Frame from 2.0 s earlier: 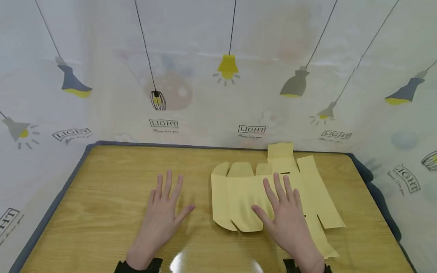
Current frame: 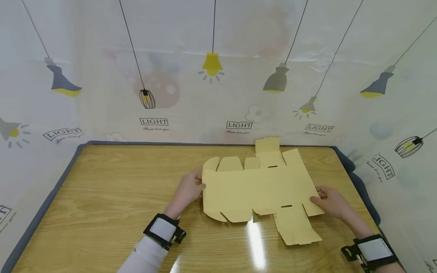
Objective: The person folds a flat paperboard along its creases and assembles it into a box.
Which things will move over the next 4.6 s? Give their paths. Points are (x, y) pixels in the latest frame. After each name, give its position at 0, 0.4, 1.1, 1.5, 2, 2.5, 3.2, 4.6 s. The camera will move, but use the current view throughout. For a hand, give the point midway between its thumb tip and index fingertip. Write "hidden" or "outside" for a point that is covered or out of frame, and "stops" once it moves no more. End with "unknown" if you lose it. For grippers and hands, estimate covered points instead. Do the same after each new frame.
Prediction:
yellow die-cut paperboard box: (259, 190) (244, 192) (218, 195) (220, 196) (223, 198) (223, 200) (220, 208) (221, 210)
left hand: (205, 174) (190, 182) (161, 193) (160, 176) (183, 173) (187, 178) (183, 202) (196, 189)
right hand: (309, 188) (291, 187) (265, 185) (266, 184) (268, 184) (268, 180) (251, 162) (277, 178)

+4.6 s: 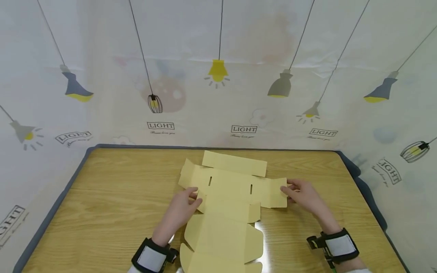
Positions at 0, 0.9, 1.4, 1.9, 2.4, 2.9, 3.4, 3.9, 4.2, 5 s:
left hand: (201, 192) (198, 197) (198, 196) (217, 202) (228, 225) (228, 228) unknown
right hand: (281, 182) (272, 175) (272, 176) (271, 167) (253, 165) (241, 162) (238, 157) (239, 157) (241, 157) (242, 172)

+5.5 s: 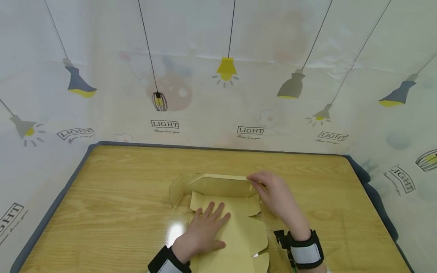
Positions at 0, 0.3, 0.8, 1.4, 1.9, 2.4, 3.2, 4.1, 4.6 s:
yellow die-cut paperboard box: (227, 218) (226, 218) (226, 219) (224, 221) (222, 222) (219, 220) stops
left hand: (228, 225) (226, 224) (224, 213) (200, 185) (200, 191) (199, 187) (198, 197) (196, 194) (193, 198)
right hand: (248, 179) (246, 182) (247, 184) (248, 182) (243, 188) (242, 188) (238, 199) stops

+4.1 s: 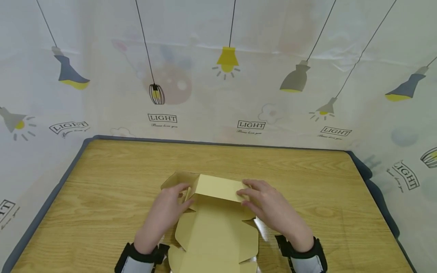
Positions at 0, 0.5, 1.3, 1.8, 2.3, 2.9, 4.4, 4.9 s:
left hand: (194, 191) (192, 194) (201, 201) (206, 195) (207, 196) (205, 194) (195, 188) (189, 190)

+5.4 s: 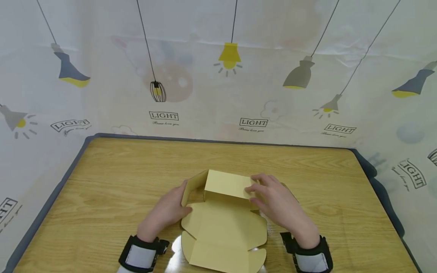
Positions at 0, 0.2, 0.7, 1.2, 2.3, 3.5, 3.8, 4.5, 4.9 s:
left hand: (194, 191) (191, 189) (192, 193) (191, 192) (197, 194) (204, 192) (204, 192) (208, 185) (210, 182)

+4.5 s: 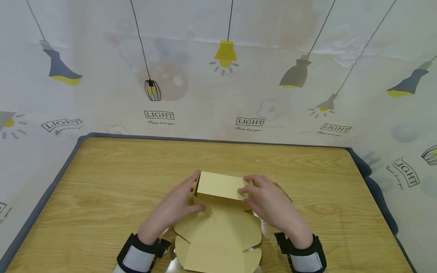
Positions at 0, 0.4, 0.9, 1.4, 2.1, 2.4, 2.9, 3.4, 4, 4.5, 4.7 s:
right hand: (241, 194) (241, 194) (241, 193) (241, 193) (241, 194) (240, 194) (240, 194) (239, 195) (237, 192) (246, 188) (249, 189)

